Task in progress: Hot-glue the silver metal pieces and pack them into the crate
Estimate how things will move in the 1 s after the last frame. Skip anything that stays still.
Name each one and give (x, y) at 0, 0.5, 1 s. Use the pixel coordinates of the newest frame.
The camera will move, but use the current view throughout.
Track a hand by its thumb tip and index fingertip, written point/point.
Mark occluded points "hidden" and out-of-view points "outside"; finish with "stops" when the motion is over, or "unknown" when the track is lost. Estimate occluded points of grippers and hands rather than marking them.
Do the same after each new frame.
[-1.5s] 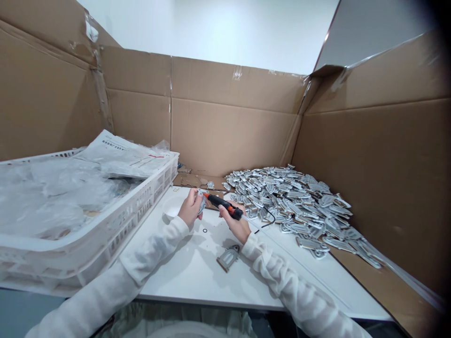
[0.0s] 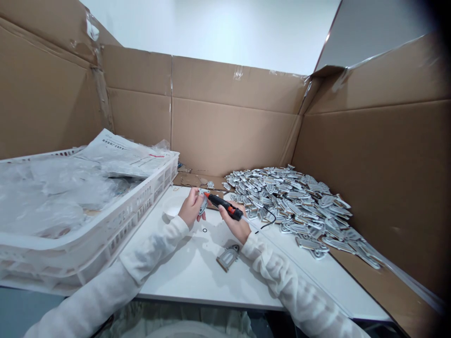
black and orange hot glue gun: (225, 207) (224, 208) (245, 196)
left hand: (205, 193)/(204, 195) (205, 193)/(203, 195) (206, 205)/(206, 204)
right hand: (220, 207)/(224, 215) (218, 208)/(225, 216) (233, 197)/(236, 198)

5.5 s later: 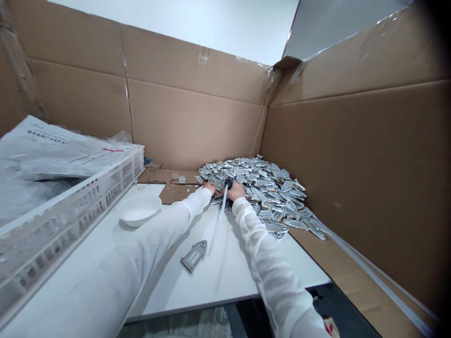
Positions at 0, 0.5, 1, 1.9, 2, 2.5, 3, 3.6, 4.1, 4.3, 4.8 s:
black and orange hot glue gun: (228, 185) (232, 182) (188, 223) (198, 211) (199, 206) (210, 191) (211, 188) (209, 186) (199, 191) (199, 194) (197, 196)
silver arched metal piece: (194, 255) (194, 255) (194, 255) (195, 233) (193, 228) (191, 203) (188, 198) (188, 201) (175, 190) stops
left hand: (220, 182)/(219, 183) (211, 177)/(211, 183) (151, 212)/(150, 208) (162, 184)/(164, 183) (162, 182)/(165, 184) (184, 202)/(180, 207) (184, 200)/(179, 207) (188, 202)/(182, 209) (180, 193)/(179, 196) (180, 196)/(173, 197) (182, 197)/(180, 193)
right hand: (222, 192)/(230, 186) (225, 186)/(231, 184) (193, 246)/(186, 236) (198, 230)/(199, 225) (195, 222)/(197, 217) (197, 195)/(201, 194) (197, 192)/(200, 190) (196, 190)/(197, 191) (192, 189)/(191, 201) (197, 188)/(193, 207) (196, 191)/(195, 212)

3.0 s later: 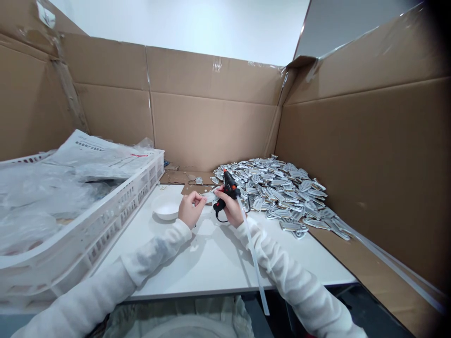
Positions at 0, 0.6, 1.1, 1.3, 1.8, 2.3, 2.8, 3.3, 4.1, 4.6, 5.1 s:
black and orange hot glue gun: (230, 187) (228, 185) (219, 190) (219, 192) (218, 194) (216, 194) (217, 195) (216, 195) (224, 190) (216, 196) (216, 195)
silver arched metal piece: (208, 197) (209, 200) (196, 190) (195, 191) stops
left hand: (205, 198)/(201, 205) (209, 200)/(203, 206) (201, 192)/(200, 195) (202, 195)/(195, 196) (203, 195)/(201, 192) (203, 196)/(201, 193) (204, 196)/(201, 193) (203, 194)/(200, 193) (194, 187)/(191, 189) stops
right hand: (218, 191)/(220, 190) (217, 189)/(218, 190) (214, 188)/(213, 199) (218, 187)/(214, 204) (217, 190)/(216, 209) (215, 190)/(218, 211) (216, 190)/(220, 211) (215, 191)/(219, 209) (225, 187)/(218, 199) (213, 194)/(213, 206) (213, 193)/(216, 208)

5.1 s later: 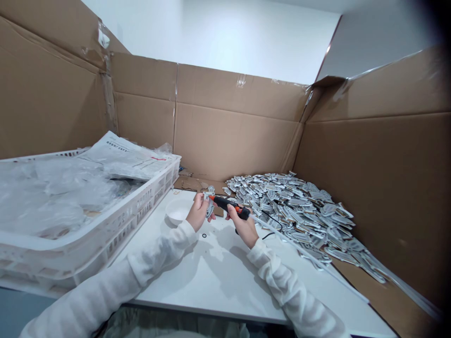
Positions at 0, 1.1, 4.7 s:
black and orange hot glue gun: (231, 207) (232, 206) (326, 221)
right hand: (229, 204)/(230, 219) (229, 204)/(232, 220) (310, 220)/(308, 221)

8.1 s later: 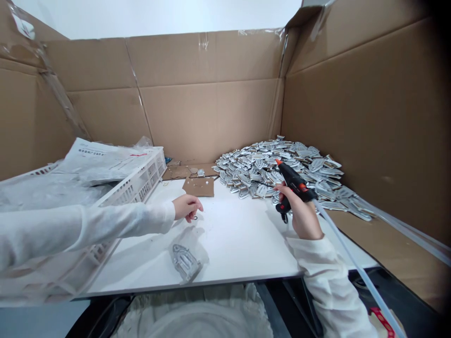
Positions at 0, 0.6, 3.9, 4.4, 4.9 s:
small clear bag of metal pieces: (187, 259) (195, 247) hidden hidden hidden
small clear bag of metal pieces: hidden hidden (31, 236) (63, 194) (141, 211)
left hand: (201, 206)/(202, 211) (200, 245)/(181, 249) (72, 220)/(56, 222) (68, 184)/(89, 182) unknown

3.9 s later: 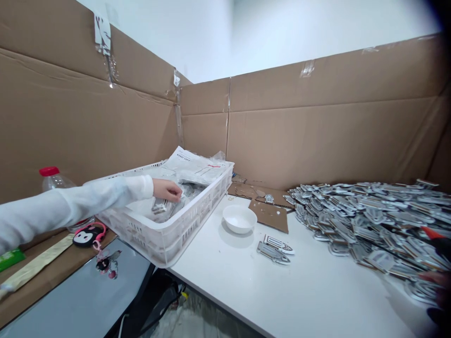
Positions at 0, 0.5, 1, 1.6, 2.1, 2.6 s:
small clear bag of metal pieces: (161, 207) (181, 185) (222, 216) (272, 255) (273, 262) (293, 222)
left hand: (180, 204)/(172, 202) (185, 178)/(195, 180) unknown

